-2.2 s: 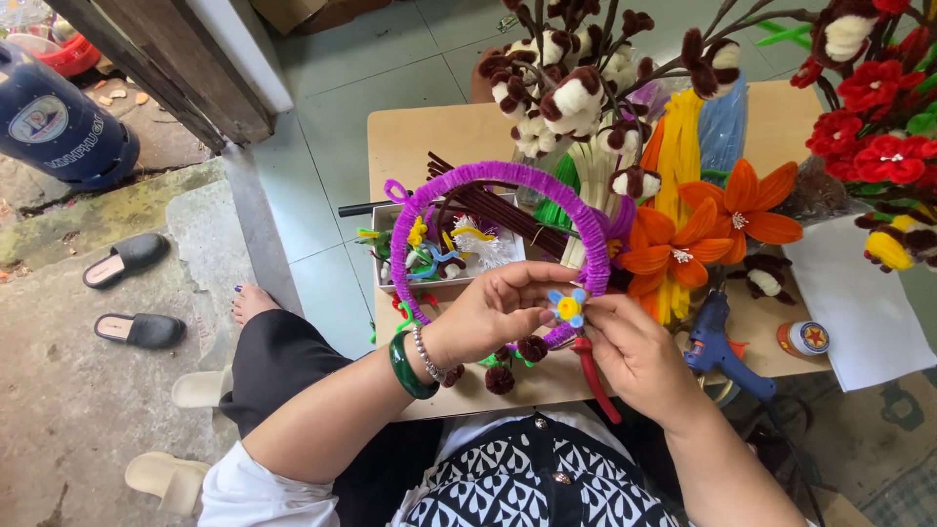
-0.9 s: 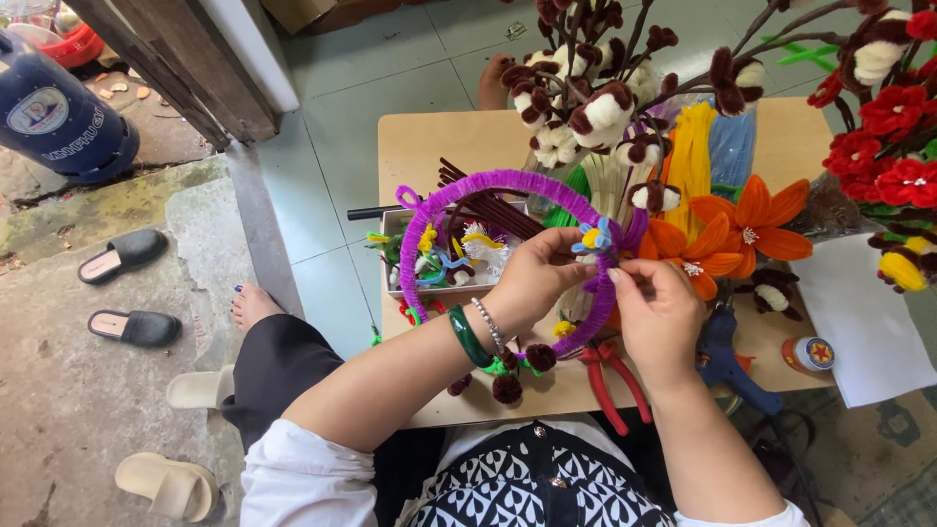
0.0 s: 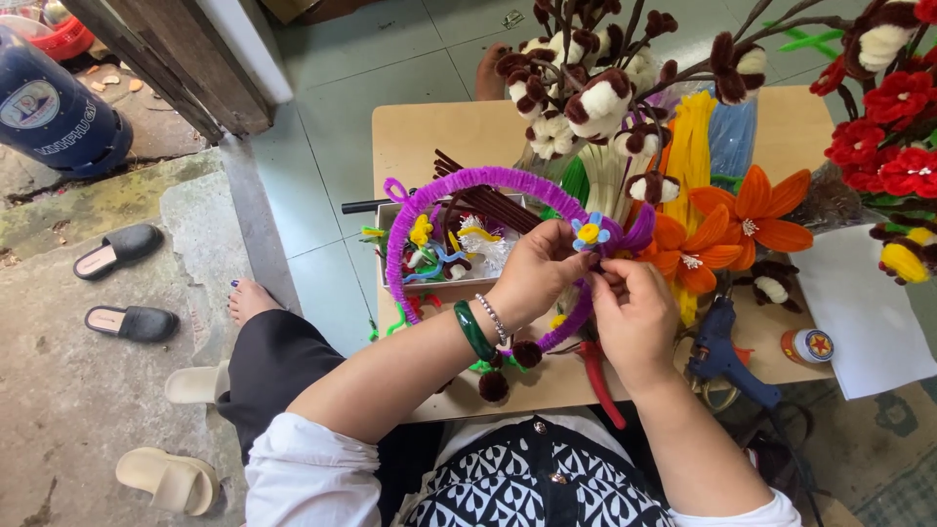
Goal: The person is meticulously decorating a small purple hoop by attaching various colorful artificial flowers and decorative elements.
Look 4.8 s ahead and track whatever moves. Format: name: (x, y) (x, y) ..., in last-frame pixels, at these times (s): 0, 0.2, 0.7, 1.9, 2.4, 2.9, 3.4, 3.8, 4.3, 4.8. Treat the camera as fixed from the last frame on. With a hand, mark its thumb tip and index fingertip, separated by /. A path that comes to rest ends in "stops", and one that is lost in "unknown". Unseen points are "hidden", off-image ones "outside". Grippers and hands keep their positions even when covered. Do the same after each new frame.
purple pipe-cleaner hoop: (495, 268) (494, 270) (493, 272) (495, 274) (490, 280) (487, 287) (492, 270) (493, 270) (488, 270) (485, 271)
small blue flower with yellow center: (590, 231) (589, 235) (585, 236) (592, 304) (610, 290) (548, 212) (591, 312) (594, 317) (603, 326) (586, 324)
left hand: (597, 257)/(590, 241) (594, 259)/(587, 243) (592, 261)/(588, 242) (590, 242)/(589, 184) (566, 216)/(572, 206) (572, 234)/(580, 217) (541, 202)/(541, 194) (532, 213)/(527, 208) (556, 327)/(563, 313) (552, 328)/(557, 324)
right hand: (595, 273)/(605, 265) (597, 275)/(613, 264) (593, 269)/(608, 258) (567, 325)/(590, 312) (617, 294)/(619, 289) (582, 227)/(580, 221) (571, 341)/(576, 342) (567, 349)/(575, 345) (569, 347)/(572, 349) (559, 347)/(564, 344)

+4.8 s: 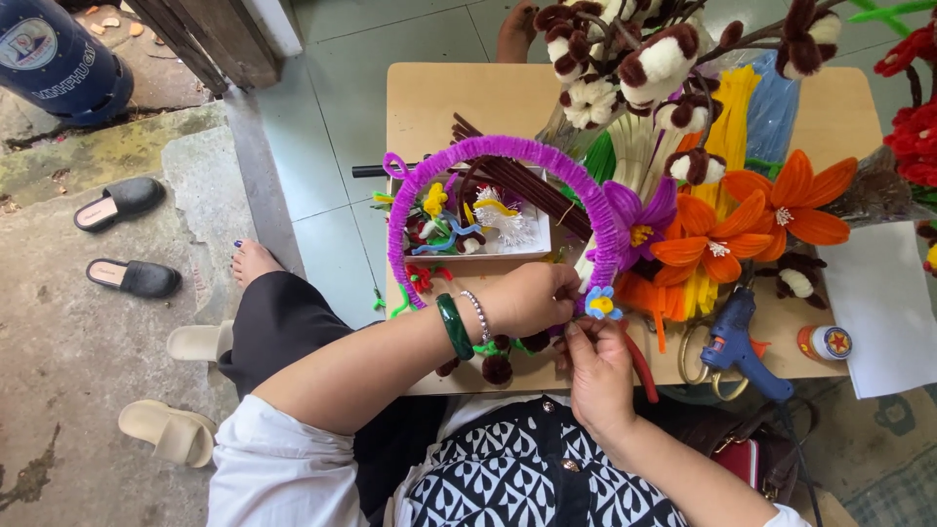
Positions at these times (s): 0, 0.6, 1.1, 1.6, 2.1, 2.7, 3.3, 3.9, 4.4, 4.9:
purple pipe-cleaner hoop: (501, 244) (500, 245) (501, 245) (501, 242) (497, 242) (496, 243) (495, 241) (455, 235) (471, 231) (427, 238)
small blue flower with yellow center: (602, 305) (586, 310) (586, 314) (585, 325) (574, 327) (572, 325) (577, 321) (551, 299) (557, 283) (519, 287)
left hand: (567, 308)/(572, 303) (568, 324)/(585, 299) (562, 326)/(562, 318) (566, 327)/(567, 327) (555, 332)/(553, 325) (550, 331)/(555, 321) (550, 328)/(559, 321) (532, 309)/(539, 297) (538, 312)/(541, 305) (513, 305)/(518, 302)
right hand: (573, 327)/(577, 324) (554, 334)/(560, 329) (569, 332)/(591, 317) (572, 342)/(590, 320) (569, 346)/(590, 319) (573, 337)/(584, 319) (580, 332)/(591, 321) (545, 319)/(566, 289) (567, 298)/(569, 286) (606, 316)/(600, 303)

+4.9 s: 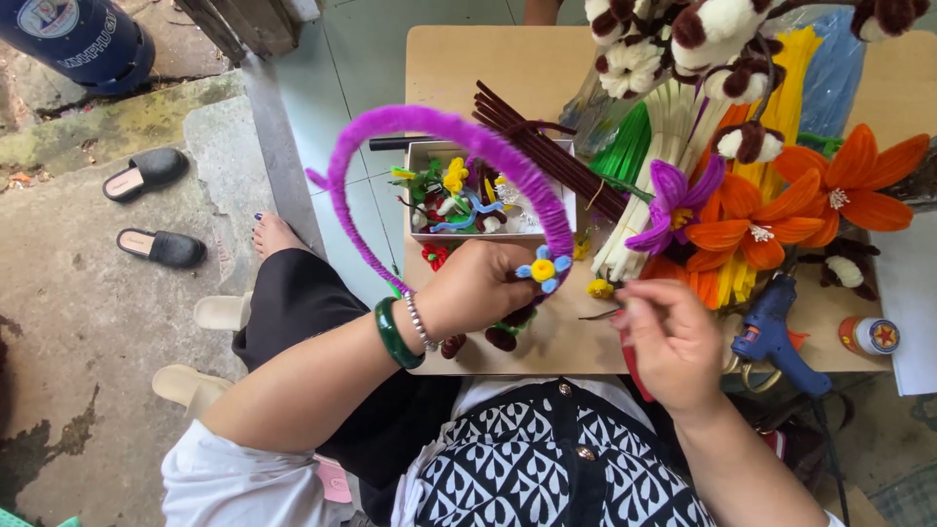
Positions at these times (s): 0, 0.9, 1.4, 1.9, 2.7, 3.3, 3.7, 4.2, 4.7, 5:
purple pipe-cleaner hoop: (448, 215) (439, 215) (443, 214) (443, 216) (441, 226) (442, 222) (433, 207) (433, 204) (440, 204) (442, 203)
small blue flower with yellow center: (543, 269) (546, 247) (547, 246) (547, 247) (548, 256) (547, 250) (538, 233) stops
small white flower with yellow center: hidden (592, 284) (565, 270) (564, 271) (562, 274) (556, 273) (553, 252) (553, 251) (559, 255) (560, 257)
small yellow flower: (599, 288) (599, 288) (599, 288) (599, 288) (599, 288) (599, 288) (599, 288) (594, 289) (618, 302) (611, 301)
left hand: (537, 289)/(542, 286) (539, 265)/(544, 260) (537, 265)/(543, 260) (538, 264)/(549, 256) (542, 270)/(546, 268) (534, 268)/(540, 263) (536, 258)/(531, 263) (527, 260)/(540, 245) (531, 263)/(544, 254) (533, 264)/(545, 255)
right hand: (636, 303)/(630, 289) (599, 293)/(601, 278) (567, 276)/(571, 275) (563, 275)/(574, 273) (559, 273)/(570, 274) (562, 286)/(574, 272) (711, 288)/(724, 279) (598, 295)/(602, 287) (629, 290)/(624, 296) (630, 291)/(620, 289)

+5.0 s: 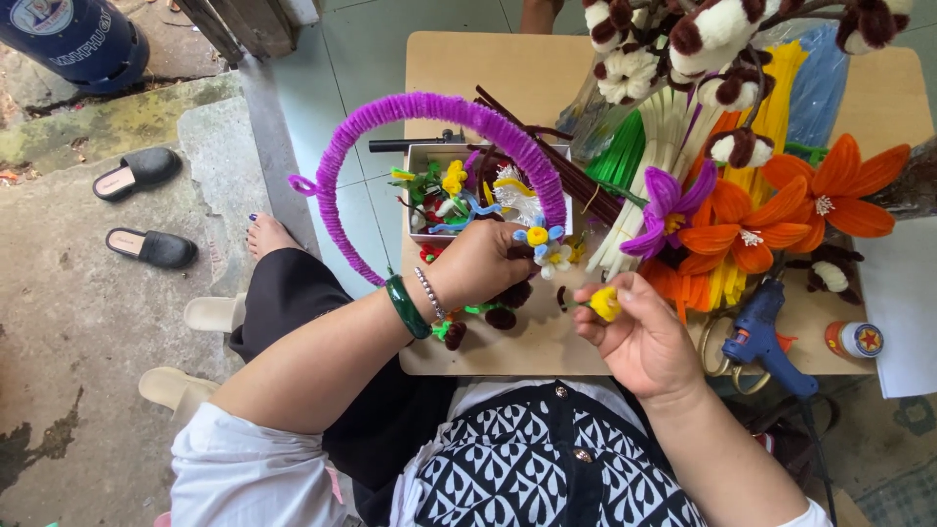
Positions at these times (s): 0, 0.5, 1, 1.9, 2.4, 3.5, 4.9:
purple pipe-cleaner hoop: (439, 205) (440, 201) (436, 204) (429, 209) (430, 217) (519, 218) (547, 165)
small blue flower with yellow center: (537, 236) (527, 223) (523, 220) (524, 224) (530, 234) (575, 307) (576, 296)
small white flower with yellow center: (555, 259) (546, 249) (542, 243) (545, 250) (545, 258) (558, 320) (560, 307)
small yellow flower: (605, 303) (573, 268) (560, 267) (547, 269) (548, 276) hidden hidden
left hand: (529, 266)/(540, 258) (530, 262)/(542, 250) (530, 257)/(542, 245) (530, 256)/(542, 245) (525, 260)/(541, 243) (533, 302)/(542, 305) (544, 277)/(538, 286)
right hand: (624, 293)/(613, 291) (565, 283)/(580, 249) (547, 272)/(568, 249) (533, 272)/(558, 248) (539, 266)/(556, 249) (603, 270)/(591, 254) (632, 255)/(620, 235)

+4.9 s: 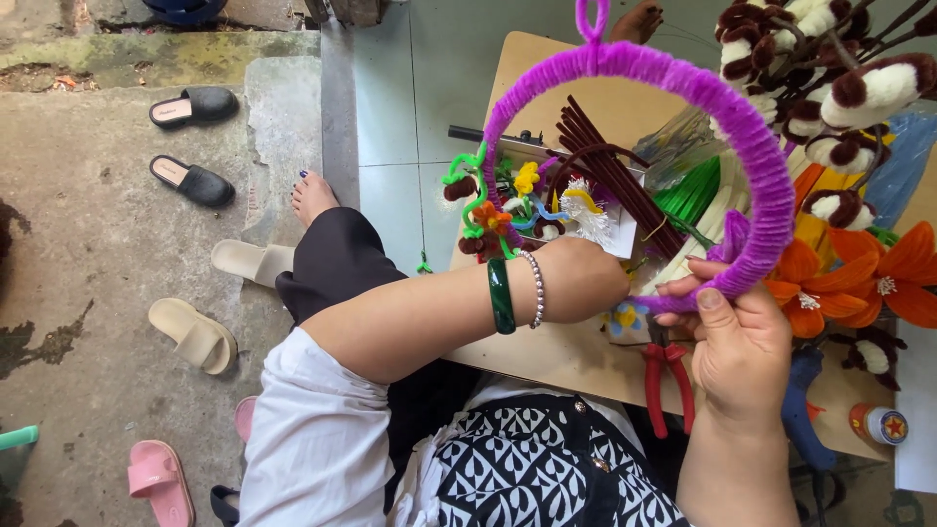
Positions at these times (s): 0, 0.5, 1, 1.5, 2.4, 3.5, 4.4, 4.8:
purple pipe-cleaner hoop: (632, 183) (631, 182) (606, 194) (570, 224) (543, 175) (548, 185) stops
small blue flower with yellow center: (627, 316) (622, 301) (616, 318) (632, 305) (629, 201) (619, 198) (604, 201) (603, 198)
small white flower with yellow center: (608, 324) (601, 325) (594, 326) (620, 334) (635, 231) (620, 220) (619, 357) (613, 363)
left hand: (598, 291)/(589, 298) (595, 285)/(585, 288) (582, 302)/(580, 303) (596, 335)/(603, 318) (613, 252)/(613, 237) (615, 263)/(585, 244) (616, 347)/(600, 340) (607, 206)/(588, 200)
right hand: (704, 287)/(694, 265) (698, 290)/(690, 271) (681, 283)/(670, 262) (670, 244)/(672, 214) (603, 298)/(613, 273) (828, 455)/(858, 427) (776, 452)/(818, 416) (781, 445)/(814, 415)

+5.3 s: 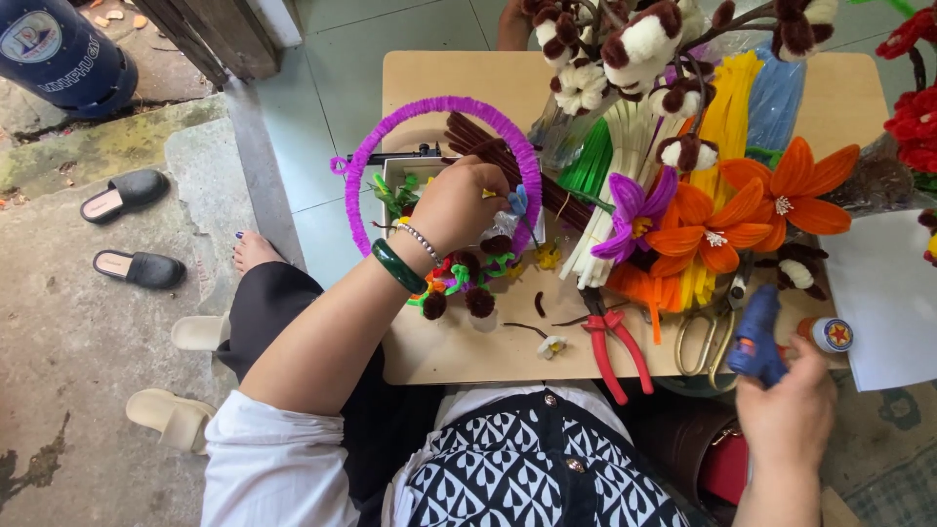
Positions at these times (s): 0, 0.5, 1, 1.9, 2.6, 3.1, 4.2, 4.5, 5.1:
small blue flower with yellow center: (517, 201) (509, 210) (529, 222) (574, 298) stops
blue hot glue gun: (758, 340) (850, 381) (761, 374) (658, 385) (673, 375) (668, 374) (664, 378) (664, 379) (701, 369)
left hand: (503, 202)/(504, 203) (486, 216)/(513, 205) (529, 243)/(536, 229) (569, 317)/(572, 272) (553, 316)/(550, 294) (554, 318)/(552, 295) (553, 308)/(541, 294) (552, 308)/(539, 295) (560, 309)/(550, 297)
right hand: (749, 376)/(796, 341) (795, 392)/(793, 355) (712, 397)/(701, 365) (618, 403)/(601, 371) (643, 396)/(623, 380) (630, 389)/(625, 381) (630, 394)/(619, 387) (631, 396)/(617, 381) (658, 377)/(656, 352)

